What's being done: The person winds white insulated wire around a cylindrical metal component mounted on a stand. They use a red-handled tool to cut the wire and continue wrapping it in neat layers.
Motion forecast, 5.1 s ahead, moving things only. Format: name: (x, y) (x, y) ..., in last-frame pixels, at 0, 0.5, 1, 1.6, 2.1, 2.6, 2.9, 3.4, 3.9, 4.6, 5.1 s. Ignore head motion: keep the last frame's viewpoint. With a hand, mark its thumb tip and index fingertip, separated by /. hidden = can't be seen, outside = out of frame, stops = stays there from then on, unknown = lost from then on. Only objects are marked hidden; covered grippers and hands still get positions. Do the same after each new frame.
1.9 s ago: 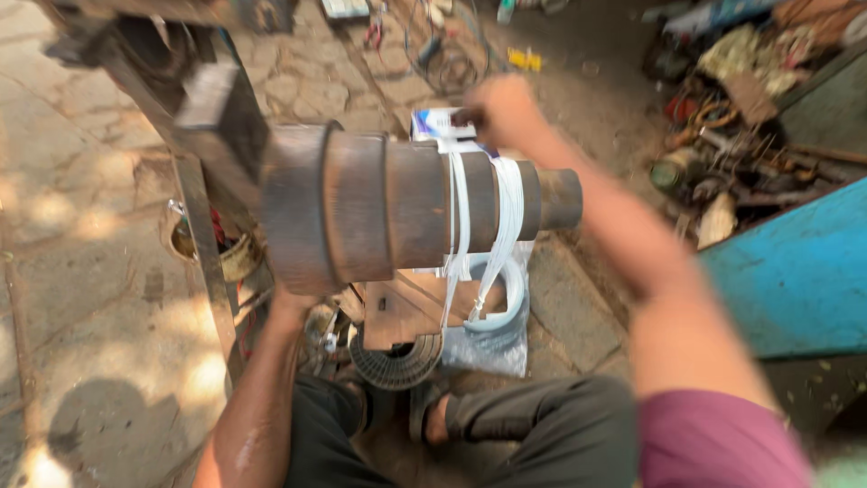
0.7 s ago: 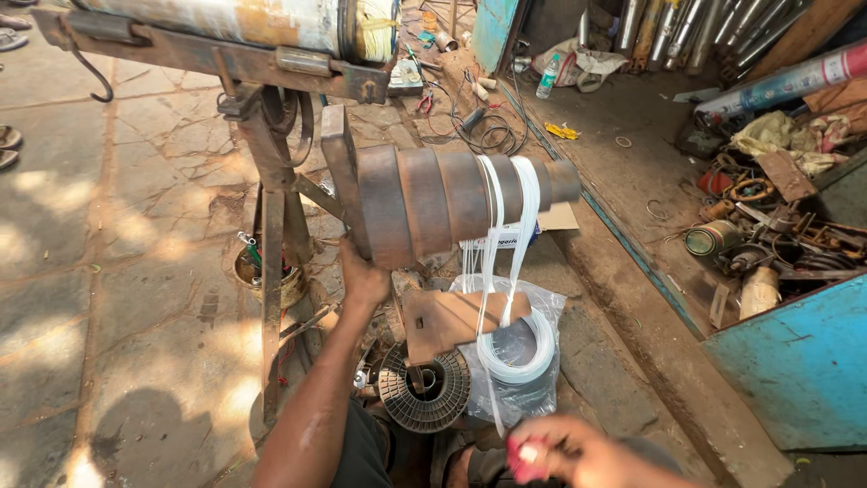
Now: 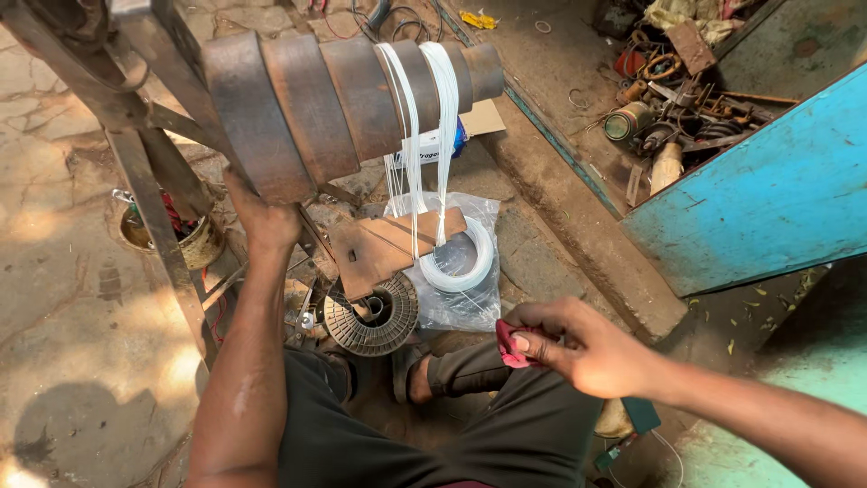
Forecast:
small red cloth: (512, 344) (602, 307) (544, 349) (500, 380) outside (467, 348) (481, 343) (503, 305) outside (527, 332) (503, 342)
white insulated wire: (413, 163) (417, 155) (415, 154) (413, 154) (425, 172) (411, 167) (425, 175) (411, 156) (423, 185) (413, 145) (415, 202)
left hand: (283, 176)/(251, 156) (283, 180)/(247, 156) (308, 203)/(275, 168) (275, 179)/(251, 155) (302, 203)/(281, 171) (277, 177)/(262, 158) (299, 185)/(264, 154) (294, 188)/(261, 166) (316, 220)/(284, 176) (272, 165)/(233, 151) (300, 214)/(280, 186)
right hand: (515, 339)/(507, 338) (602, 303)/(571, 277) unknown

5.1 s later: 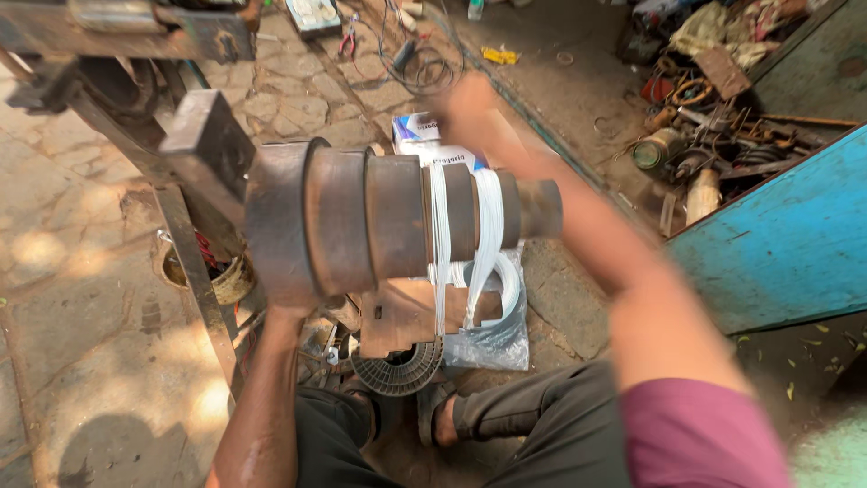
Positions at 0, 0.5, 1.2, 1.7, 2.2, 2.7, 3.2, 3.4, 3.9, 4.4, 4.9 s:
small red cloth: (532, 407) (516, 406) (521, 406) (526, 407) (520, 265) (510, 36) (418, 68) (446, 127) (543, 334) (394, 101) (506, 104)
white insulated wire: (440, 244) (436, 210) (433, 238) (420, 204) (424, 205) (443, 187) (442, 226) (421, 216) (429, 198) (418, 199) (443, 185)
left hand: (328, 259)/(309, 232) (313, 227)/(290, 201) (328, 256)/(314, 234) (296, 215)/(276, 200) (305, 242)/(293, 218) (327, 222)/(301, 202) (336, 252)/(322, 228) (308, 237)/(304, 223) (312, 216)/(281, 186) (299, 231)/(278, 208) (321, 225)/(291, 203)
right hand: (447, 133)/(432, 123) (521, 402)/(519, 400) (445, 217)/(432, 216) (543, 403)/(526, 395) (397, 123)/(379, 107) (533, 3)/(497, 15) (455, 66)/(421, 50) (447, 276)/(431, 265) (578, 341)/(544, 330) (391, 106)/(373, 98) (572, 49)/(502, 51)

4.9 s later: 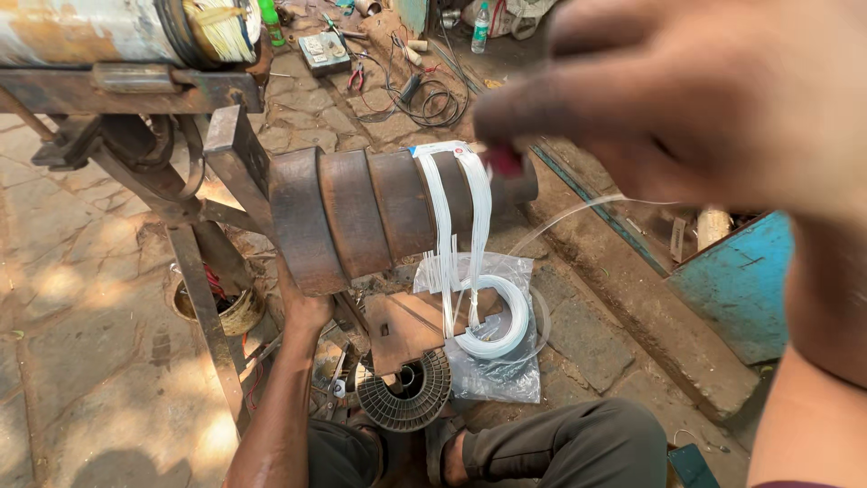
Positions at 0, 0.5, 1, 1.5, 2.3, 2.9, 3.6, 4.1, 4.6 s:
small red cloth: (504, 159) (536, 302) (561, 410) (418, 132) (494, 268) (568, 399) (542, 380) (527, 369) (502, 394)
white insulated wire: (444, 237) (438, 261) (438, 244) (431, 250) (432, 256) (431, 239) (437, 272) (436, 238) (430, 239)
left hand: (329, 261)/(300, 239) (333, 289)/(324, 260) (324, 247)/(300, 229) (318, 271)/(313, 260) (329, 275)/(325, 258) (315, 255)/(291, 234) (336, 296)/(321, 265) (325, 247)/(302, 230) (322, 263)/(295, 236)
right hand: (566, 108)/(498, 111) (453, 289)/(441, 283) (635, 415)/(568, 403) (411, 132)/(397, 124) (452, 290)/(441, 284) (606, 402)/(556, 394) (459, 304)/(445, 303) (577, 386)/(528, 361) (493, 254)/(494, 224)

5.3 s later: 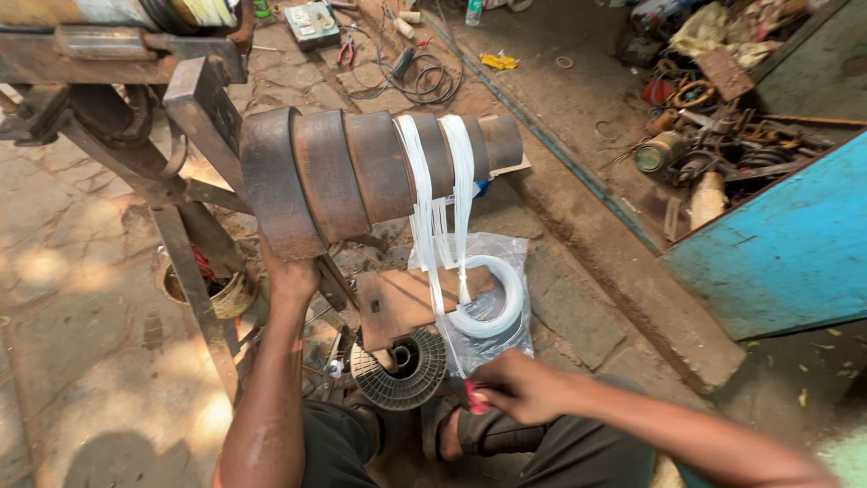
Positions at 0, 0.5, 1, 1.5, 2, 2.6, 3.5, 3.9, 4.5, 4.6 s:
small red cloth: (475, 396) (520, 373) (510, 300) (472, 363) (455, 390) (580, 436) (510, 422) (501, 257) (454, 381) (466, 404)
white insulated wire: (424, 214) (442, 231) (446, 225) (455, 229) (437, 243) (444, 227) (436, 210) (450, 243) (431, 233) (432, 212)
left hand: (305, 240)/(280, 211) (321, 249)/(298, 218) (332, 241)/(301, 218) (329, 237)/(303, 208) (333, 258)/(313, 224) (320, 228)/(295, 215) (311, 235)/(287, 213) (335, 238)/(318, 226) (312, 248)/(299, 222) (313, 242)/(295, 218)
right hand: (485, 395)/(487, 398) (530, 385)/(523, 381) (527, 304)/(501, 293) (557, 101)/(534, 88) (457, 394)/(451, 392) (641, 464)/(581, 414) (523, 424)/(519, 424) (571, 270)/(510, 259) (456, 384)/(452, 383) (474, 407)/(470, 407)

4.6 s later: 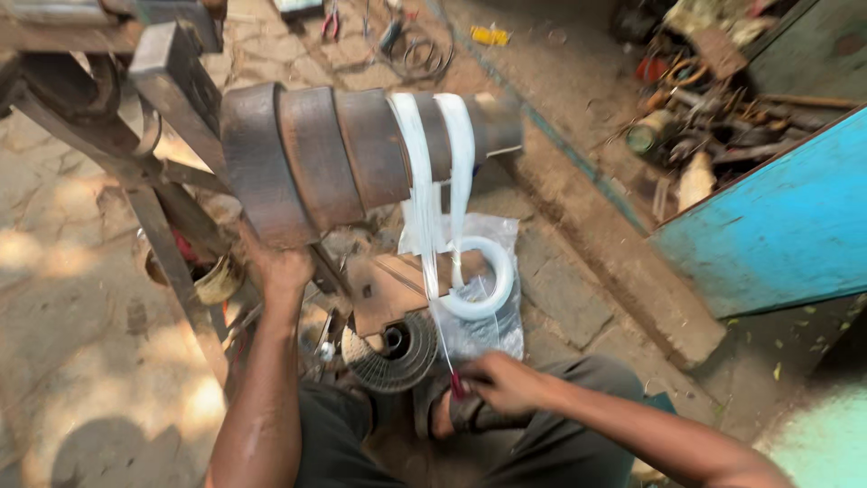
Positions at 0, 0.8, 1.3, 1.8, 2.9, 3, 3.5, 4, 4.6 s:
small red cloth: (458, 386) (506, 356) outside (460, 406) (439, 52) (434, 65) (485, 422) (514, 290) outside
white insulated wire: (423, 194) (451, 225) (452, 211) (408, 194) (449, 218) (449, 228) (421, 192) (436, 212) (432, 194)
left hand: (300, 226)/(281, 201) (330, 224)/(292, 200) (331, 234)/(288, 205) (289, 216)/(270, 191) (337, 240)/(307, 215) (327, 254)/(292, 218) (298, 221)/(275, 195) (301, 205)/(275, 186) (308, 230)/(273, 205)
right hand: (466, 389)/(462, 389) (529, 361)/(515, 354) outside (462, 404)/(460, 403) (499, 62)/(471, 60) (453, 70)/(432, 66) (496, 426)/(494, 434) (591, 267)/(547, 252) outside

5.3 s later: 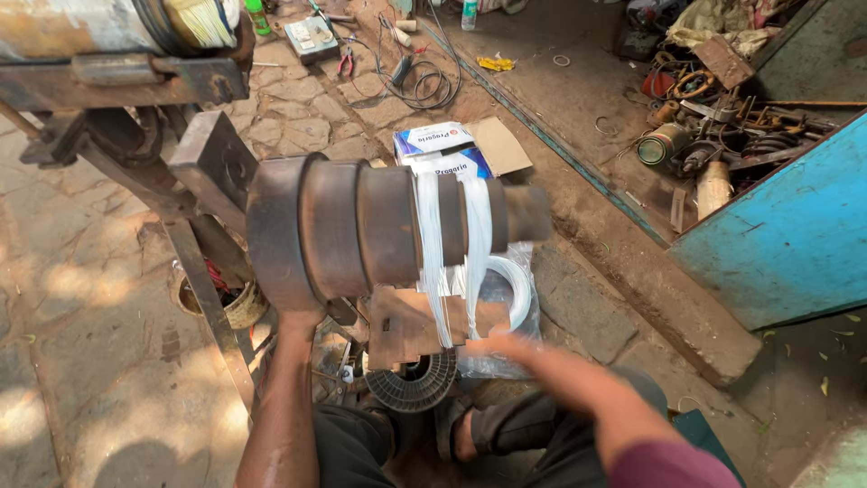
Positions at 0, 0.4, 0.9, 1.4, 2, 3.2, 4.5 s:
small red cloth: (513, 283) (548, 432) (427, 81) (416, 82) (488, 392) hidden (494, 51)
white insulated wire: (431, 251) (440, 210) (442, 233) (433, 217) (416, 212) (445, 253) (448, 231)
left hand: (333, 268)/(311, 237) (332, 231)/(305, 212) (326, 247)/(300, 227) (337, 253)/(302, 230) (306, 238)/(283, 219) (343, 274)/(326, 247) (331, 239)/(303, 215)
right hand: (451, 343)/(449, 340) (574, 430)/(561, 437) (463, 88)/(437, 82) (490, 37)/(446, 52) (520, 398)/(497, 393) (457, 170)/(439, 168) (574, 57)/(548, 46)

